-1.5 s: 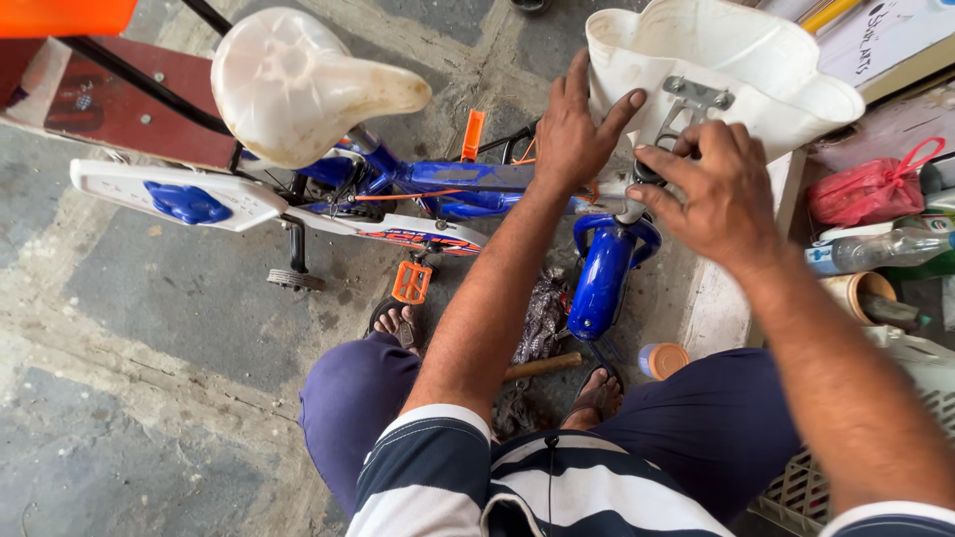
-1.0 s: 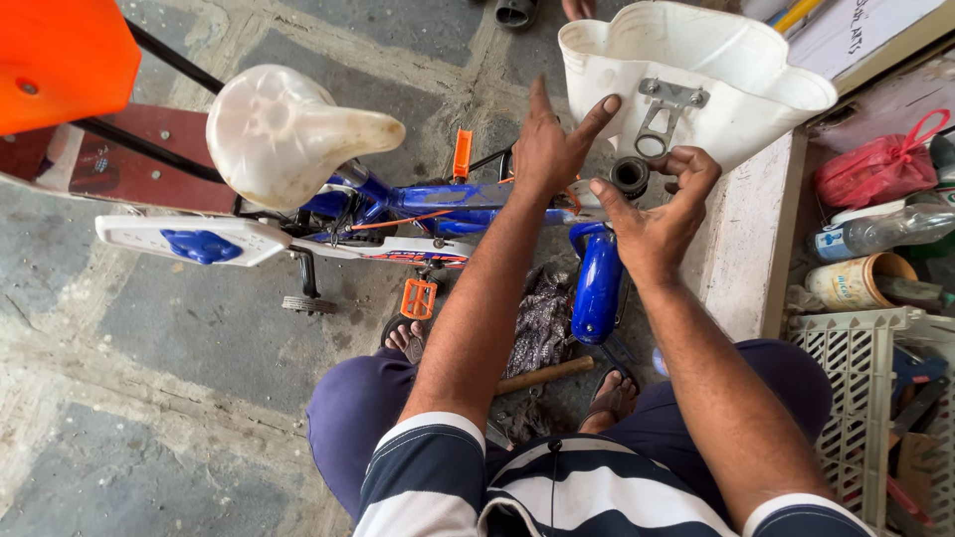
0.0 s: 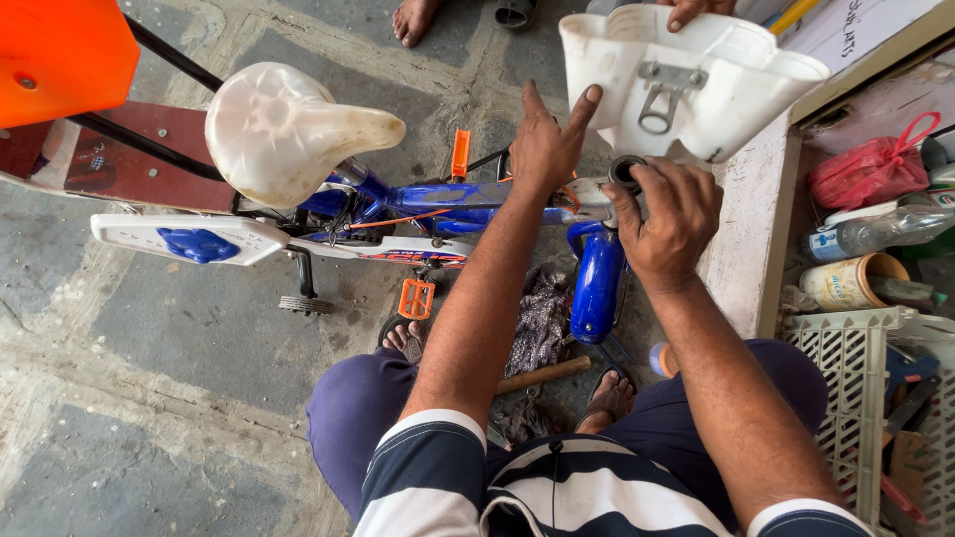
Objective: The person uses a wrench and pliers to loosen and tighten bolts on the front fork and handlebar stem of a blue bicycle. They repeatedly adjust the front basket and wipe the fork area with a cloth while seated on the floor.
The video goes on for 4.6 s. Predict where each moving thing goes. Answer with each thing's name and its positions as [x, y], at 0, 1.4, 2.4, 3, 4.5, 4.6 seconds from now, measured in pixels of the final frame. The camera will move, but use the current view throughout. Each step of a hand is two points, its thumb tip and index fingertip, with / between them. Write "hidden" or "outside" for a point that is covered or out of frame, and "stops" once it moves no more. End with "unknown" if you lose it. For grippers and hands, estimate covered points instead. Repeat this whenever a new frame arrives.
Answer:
black headset ring nut: [627, 172] [572, 187] [569, 189] [571, 178] stops
left hand: [599, 95]/[523, 85] [545, 136]/[539, 137] [536, 142]/[531, 140] [535, 138]/[530, 137] stops
right hand: [604, 186]/[635, 168] [573, 205]/[551, 180] [566, 216]/[550, 180] [565, 203]/[568, 167] [571, 202]/[592, 162] [568, 203]/[590, 172]

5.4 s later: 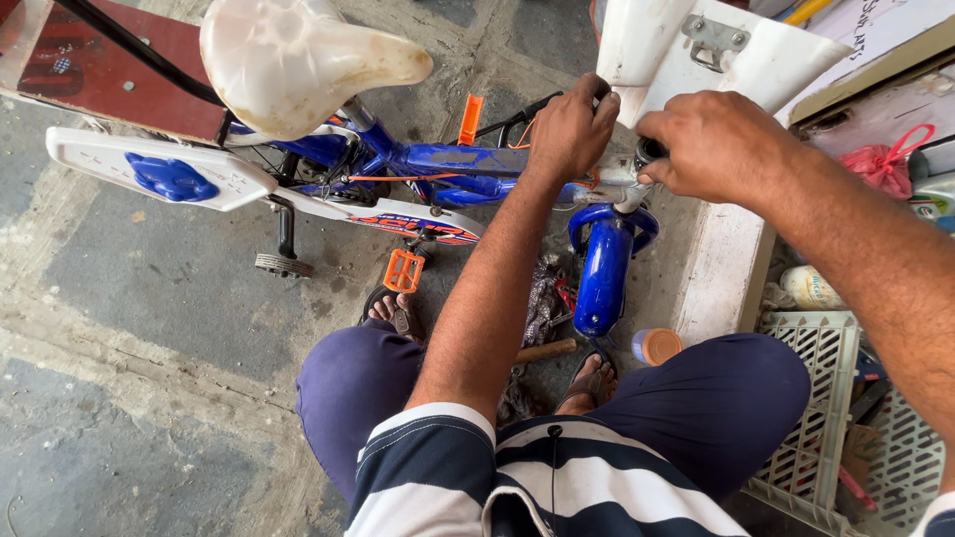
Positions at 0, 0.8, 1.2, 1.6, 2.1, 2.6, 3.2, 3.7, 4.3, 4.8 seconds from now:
blue children's bicycle: [442, 170] [442, 170] [442, 170] [442, 170] [442, 170] [442, 170] [438, 165] [426, 158] stops
black headset ring nut: [651, 149] [646, 159] [649, 151] [652, 155] [662, 150] [701, 143] [781, 140] [772, 146] [762, 148] [767, 153]
left hand: [615, 96]/[601, 95] [612, 98]/[600, 96] [612, 101]/[601, 99] [615, 98]/[602, 97] [622, 97]/[608, 95] [695, 84]/[686, 83] [810, 159]/[822, 122] [828, 149]/[775, 153] [796, 162]/[766, 145] [789, 175]/[806, 135]
right hand: [646, 185]/[652, 138] [652, 189]/[634, 151] [636, 184]/[661, 142] [631, 193]/[638, 122] [650, 187]/[660, 134] [682, 213]/[713, 168] [755, 196]/[763, 164] [741, 202]/[750, 172] [739, 203]/[747, 174] [732, 207]/[741, 177]

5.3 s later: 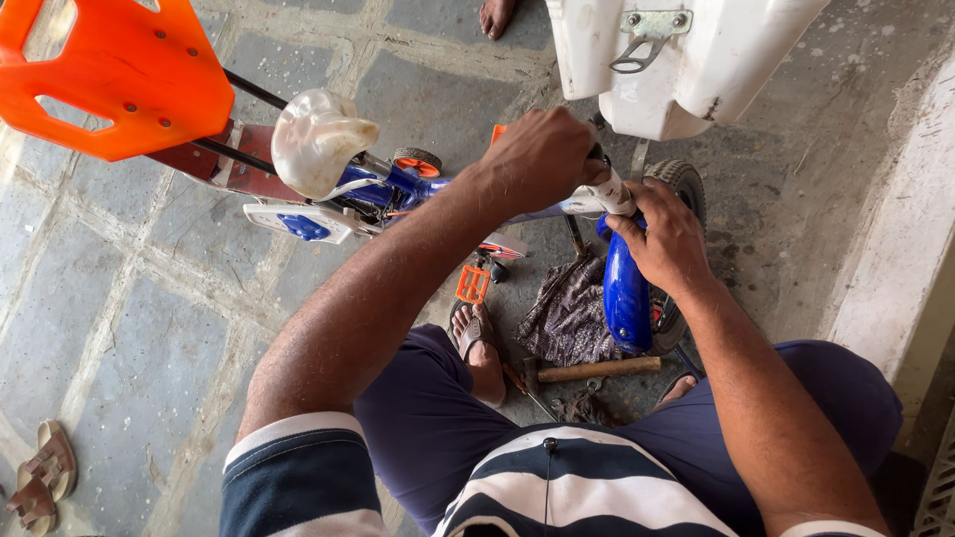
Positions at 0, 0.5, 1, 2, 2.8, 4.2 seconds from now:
left hand: [611, 177]/[582, 173] [584, 191]/[616, 138] [587, 173]/[567, 169] [601, 194]/[574, 165] [603, 177]/[561, 176] [548, 200]/[603, 148]
right hand: [608, 218]/[624, 187] [605, 222]/[623, 190] [605, 221]/[622, 192] [603, 227]/[622, 196] [597, 229]/[615, 197] [587, 237]/[605, 203]

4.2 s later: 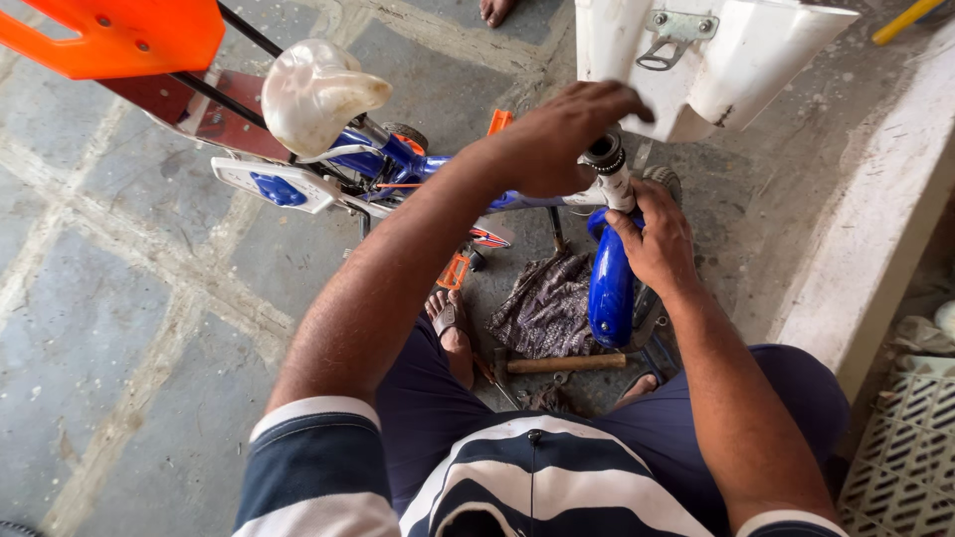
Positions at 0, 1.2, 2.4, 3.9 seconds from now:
blue children's bicycle: [431, 175] [391, 174] [402, 174] [402, 180]
left hand: [588, 166]/[657, 116] [526, 196]/[507, 142] [534, 195]/[516, 144] [532, 199]/[513, 148]
right hand: [607, 214]/[628, 182] [574, 99]/[571, 95] [603, 118]/[594, 105] [613, 129]/[600, 116]

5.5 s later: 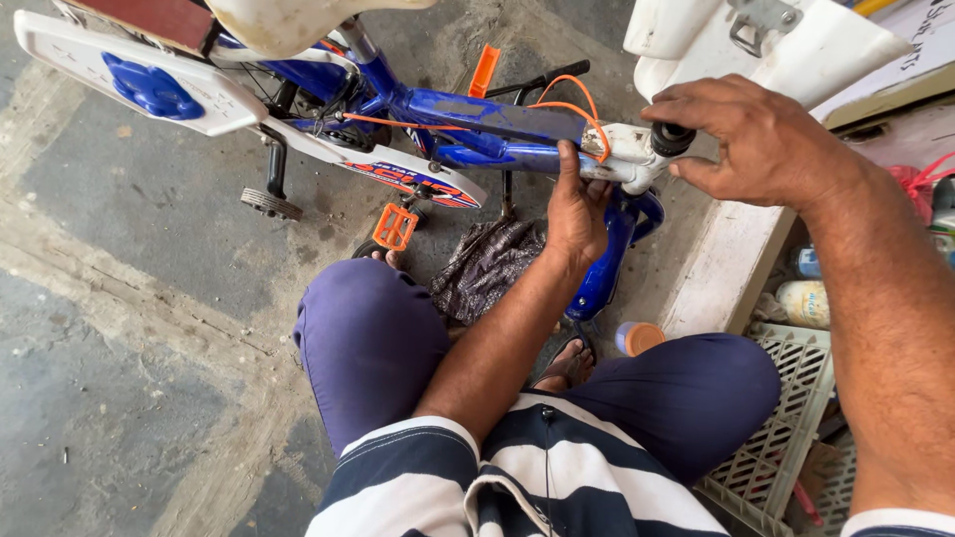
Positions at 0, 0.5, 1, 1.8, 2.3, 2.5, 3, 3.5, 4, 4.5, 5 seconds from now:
black headset ring nut: [671, 134] [670, 138] [665, 135] [665, 133] [660, 137] [658, 137] [659, 131] [655, 133] stops
right hand: [678, 173]/[652, 113] [666, 170]/[647, 129] [649, 166]/[686, 136] [654, 162]/[668, 108] [643, 164]/[676, 115] [649, 159]/[710, 141] [645, 153]/[690, 123] [646, 159]/[683, 116] [640, 157]/[668, 117] [639, 160]/[703, 133] [643, 154]/[688, 129]

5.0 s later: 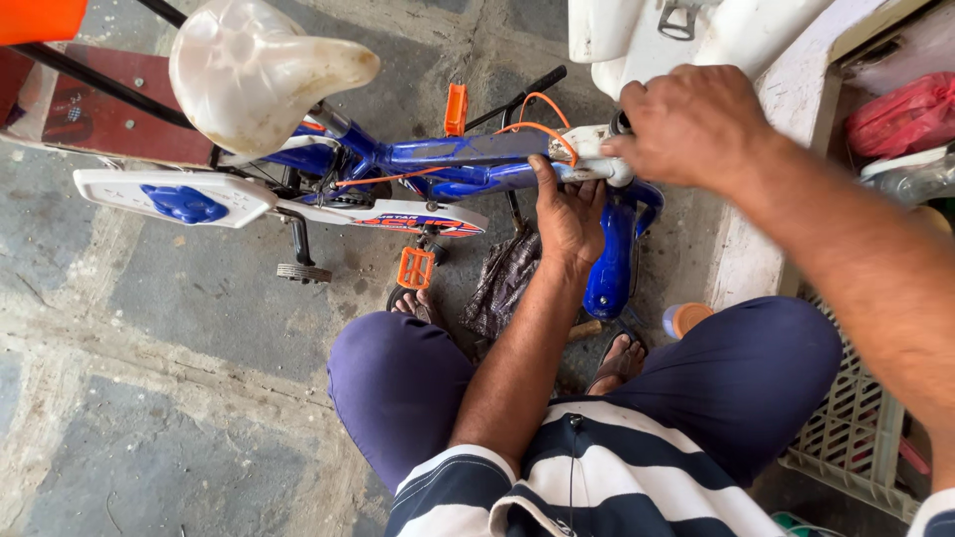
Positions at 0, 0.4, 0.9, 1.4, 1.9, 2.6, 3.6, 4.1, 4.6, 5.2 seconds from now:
blue children's bicycle: [440, 163] [441, 163] [449, 162] [459, 159] [461, 157] [492, 143] [486, 148] [449, 168] stops
black headset ring nut: [622, 124] [623, 123] [637, 122] [640, 121] [644, 119] [673, 102] [671, 108] [635, 134] [632, 137] [630, 141]
left hand: [530, 165]/[568, 153] [531, 165]/[568, 154] [534, 166]/[570, 153] [540, 163]/[575, 146] [543, 160]/[576, 148] [563, 150]/[600, 141] [558, 153]/[591, 148] [541, 167]/[583, 152] stops
right hand: [612, 150]/[653, 114] [611, 145]/[664, 119] [608, 151]/[656, 112] [623, 155]/[644, 97] [615, 147]/[655, 97] [639, 134]/[639, 97] [659, 135]/[671, 88] [640, 168]/[628, 115] [631, 165]/[644, 126] [611, 177]/[621, 124]

